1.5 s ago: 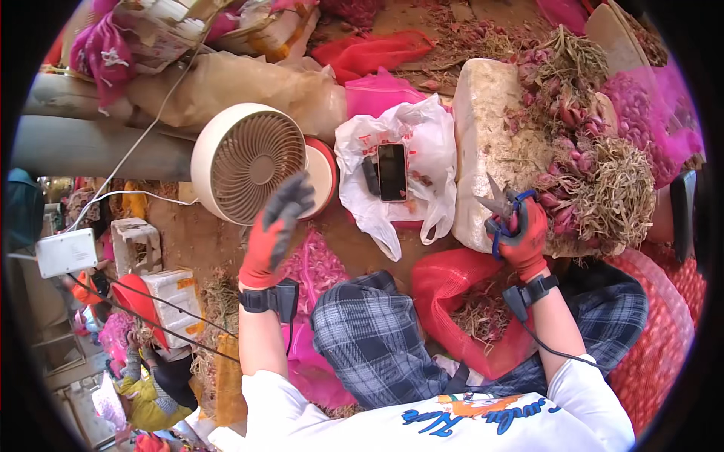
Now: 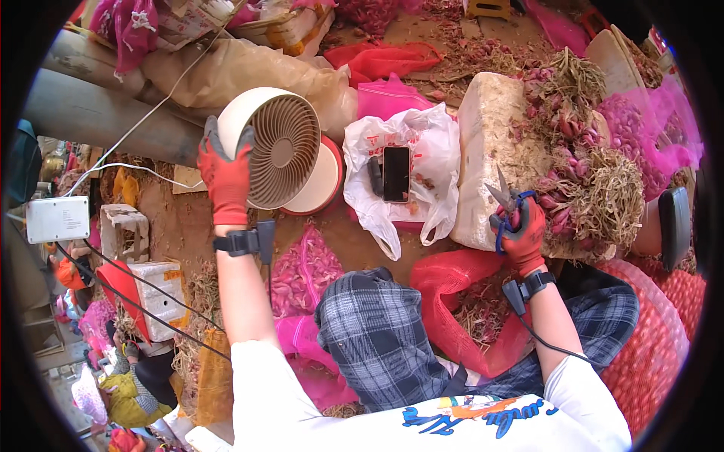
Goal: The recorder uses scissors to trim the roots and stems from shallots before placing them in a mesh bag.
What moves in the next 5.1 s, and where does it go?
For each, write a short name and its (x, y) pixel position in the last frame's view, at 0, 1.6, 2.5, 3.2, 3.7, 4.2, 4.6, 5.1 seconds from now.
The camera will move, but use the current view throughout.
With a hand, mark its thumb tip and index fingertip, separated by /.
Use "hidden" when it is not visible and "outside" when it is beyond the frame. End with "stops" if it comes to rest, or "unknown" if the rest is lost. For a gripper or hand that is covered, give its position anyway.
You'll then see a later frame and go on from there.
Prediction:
white desk fan: (277, 150) (270, 169) (270, 169) (273, 151) (277, 155) (272, 158) (280, 150) (280, 150)
blue-handled scissors: (508, 206) (542, 223) (604, 271) (592, 268) (587, 260) (580, 261) (585, 264) (601, 286)
small shallot cluster: (514, 219) (529, 231) (592, 276) (581, 279) (574, 271) (569, 272) (572, 272) (583, 298)
left hand: (243, 134)/(211, 120) (260, 416)/(260, 395) (272, 253)/(276, 245) (242, 182)/(228, 164) (234, 188)/(225, 170) (233, 191)/(224, 170) (234, 204)/(217, 177) (455, 327)/(459, 295)
right hand: (495, 220)/(513, 200) (525, 230)/(536, 215) (592, 279)/(592, 265) (576, 288)/(578, 271) (573, 279)/(572, 269) (566, 282)/(566, 262) (572, 282)/(570, 263) (593, 294)/(586, 283)

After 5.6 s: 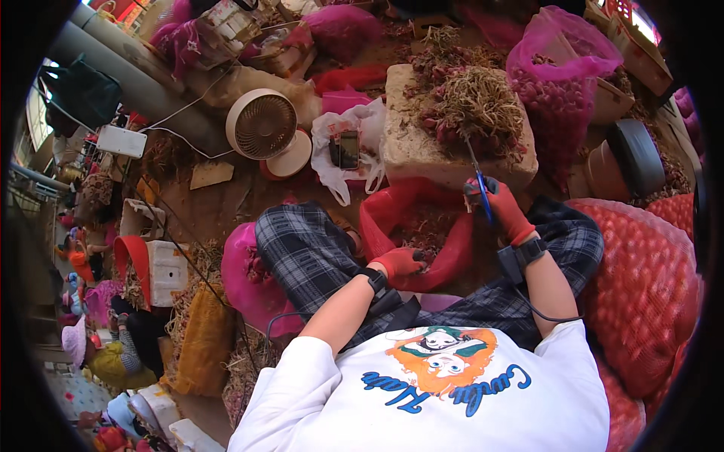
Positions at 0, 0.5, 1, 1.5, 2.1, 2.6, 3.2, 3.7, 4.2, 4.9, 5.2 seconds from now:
blue-handled scissors: (480, 179) (463, 192) (455, 231) (439, 245) (497, 199) (486, 202) (466, 249) (524, 183) (578, 202) (521, 183) (474, 203)
red mesh bag with trimmings: (416, 232) (416, 237) (421, 233) (416, 239) (425, 224) (425, 229) (425, 233) (424, 206) (421, 234) (443, 222) (432, 228)
small shallot cluster: (471, 193) (451, 205) hidden hidden hidden hidden hidden hidden hidden hidden hidden
left hand: (422, 263)/(421, 253) (426, 229)/(431, 224) (415, 221)/(405, 213) (375, 216)/(369, 213) (363, 188)/(356, 190) (406, 199)/(396, 189) (391, 204)/(388, 203) (339, 168)/(329, 157) (307, 174)/(303, 156) (411, 194)/(397, 164) (428, 282)/(433, 275)
right hand: (472, 188)/(467, 186) (455, 214)/(449, 213) (461, 239)/(465, 230) (456, 245)/(452, 233) (509, 205)/(505, 190) (496, 209)/(498, 196) (476, 239)/(471, 234) (532, 192)/(533, 176) (579, 220)/(593, 193) (521, 195)/(525, 183) (480, 196)/(484, 191)

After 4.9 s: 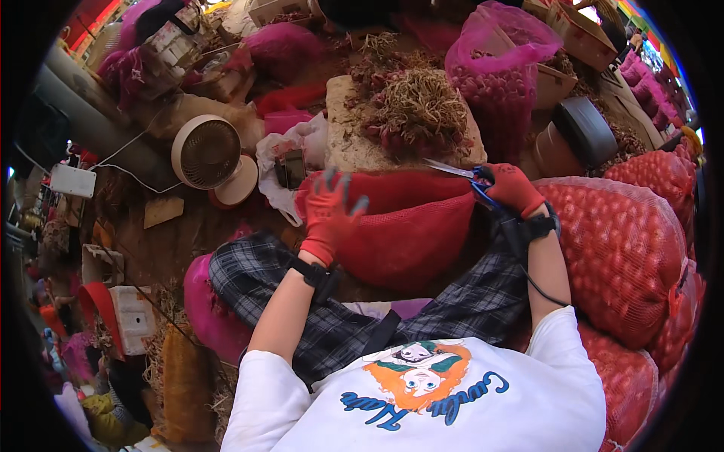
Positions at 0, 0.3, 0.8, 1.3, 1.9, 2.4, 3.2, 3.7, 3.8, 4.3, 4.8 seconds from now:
blue-handled scissors: (472, 175) (427, 203) (423, 236) (431, 234) (411, 200) (409, 211) (398, 204) (397, 210) (385, 215) (407, 206) (400, 199)
small shallot cluster: hidden hidden hidden hidden (410, 219) (387, 222) (378, 222) stops
left hand: (362, 203)/(344, 175) (394, 289)/(397, 281) (406, 282)/(404, 276) (372, 208)/(357, 192) (367, 230)/(368, 224) (388, 233)/(389, 211) (386, 234)/(381, 215) (382, 224)/(383, 218) (382, 226)/(383, 219) (385, 238)/(383, 225) (379, 230)/(377, 217)
right hand: (474, 186)/(476, 175) (432, 195)/(435, 189) (426, 226)/(428, 217) (417, 203)/(417, 198) (417, 216)/(415, 211) (402, 224)/(393, 222) (391, 219)/(392, 210) (394, 225)/(393, 215) (392, 227)/(394, 215) (399, 218)/(396, 211) (393, 216)/(391, 210)

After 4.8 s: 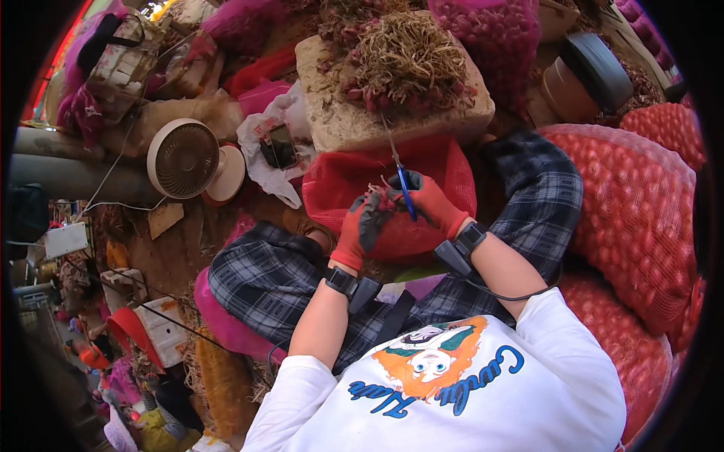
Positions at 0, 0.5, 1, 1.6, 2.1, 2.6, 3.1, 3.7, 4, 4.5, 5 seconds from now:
blue-handled scissors: (400, 171) (413, 159) (414, 164) (404, 178) (421, 158) (402, 174) (394, 181) (404, 173) (404, 174) (403, 172) (390, 187)
small shallot cluster: (382, 197) (376, 194) (383, 191) (392, 193) (394, 205) (389, 192) (393, 208) (390, 199) (392, 200) (392, 211) (388, 216)
left hand: (381, 208)/(378, 193) (373, 198)/(370, 178) (379, 198)/(383, 183) (397, 206)/(388, 183) (386, 199)/(398, 192) (388, 203)/(387, 190) (395, 208)/(396, 194) (389, 202)/(392, 193) (393, 201)/(397, 191) (388, 212)/(395, 196) (398, 229)/(400, 210)
right hand: (394, 192)/(392, 184) (408, 177)/(414, 165) (403, 184)/(406, 182) (400, 195)/(402, 198) (415, 176)/(409, 167) (402, 195)/(402, 180) (398, 201)/(398, 187) (399, 194)/(400, 182) (401, 196)/(402, 185) (400, 189)/(397, 184) (397, 210)/(390, 192)

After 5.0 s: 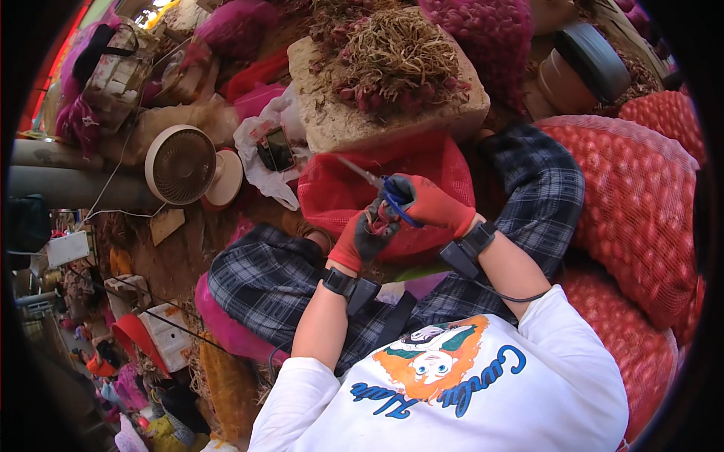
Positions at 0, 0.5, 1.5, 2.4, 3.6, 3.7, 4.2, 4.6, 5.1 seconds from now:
blue-handled scissors: (384, 186) (383, 197) (386, 207) (409, 157) (384, 192) (387, 185) (408, 170) (404, 175) (396, 174)
small shallot cluster: (382, 216) (385, 229) (379, 227) (379, 203) (377, 215) (382, 217) (389, 206) (382, 196) (384, 193)
left hand: (394, 228)/(395, 209) (392, 242)/(396, 227) (384, 233)/(389, 221) (377, 198)/(380, 189) (377, 211)/(385, 202) (383, 218)/(387, 203) (385, 211)/(382, 187) (376, 206)/(373, 181) (381, 200)/(376, 177)
right hand: (391, 210)/(383, 191) (391, 217)/(389, 197) (398, 219)/(388, 199) (403, 180)/(408, 169) (394, 201)/(390, 182) (394, 208)/(390, 191) (402, 190)/(395, 182) (398, 200)/(398, 183) (393, 195)/(394, 179)

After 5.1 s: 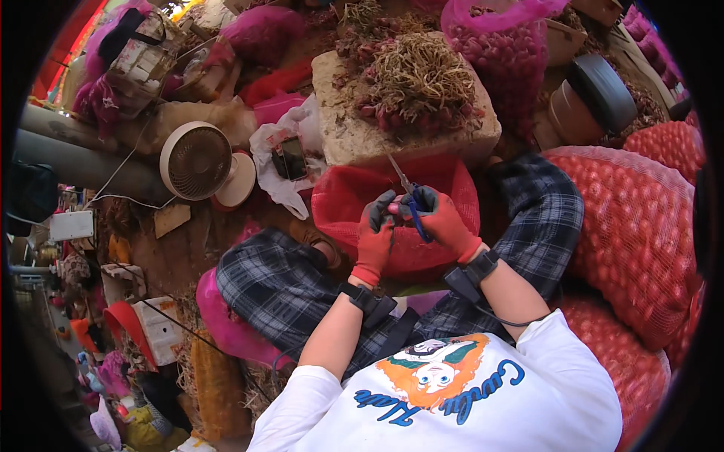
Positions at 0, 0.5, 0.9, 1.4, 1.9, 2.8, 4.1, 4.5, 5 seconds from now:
blue-handled scissors: (409, 191) (429, 182) (413, 195) (406, 193) (414, 188) (391, 204) (403, 201) (425, 185) (404, 202)
small shallot cluster: (396, 208) (404, 210) (397, 219) (396, 223) (400, 223) (389, 227) (378, 217) (370, 208) (386, 212)
left hand: (392, 215)/(389, 193) (395, 216)/(398, 194) (389, 212)/(397, 207) (392, 219)/(398, 211) (390, 214)/(403, 216) (389, 223)/(393, 215) (379, 215)/(379, 204) (334, 204)/(341, 196) (386, 223)/(391, 211)
right hand: (405, 211)/(407, 196) (423, 205)/(417, 200) (416, 210)/(416, 202) (403, 212)/(403, 206) (407, 211)/(403, 203) (394, 221)/(399, 211) (401, 216)/(401, 205) (413, 206)/(409, 200) (399, 222)/(399, 209)

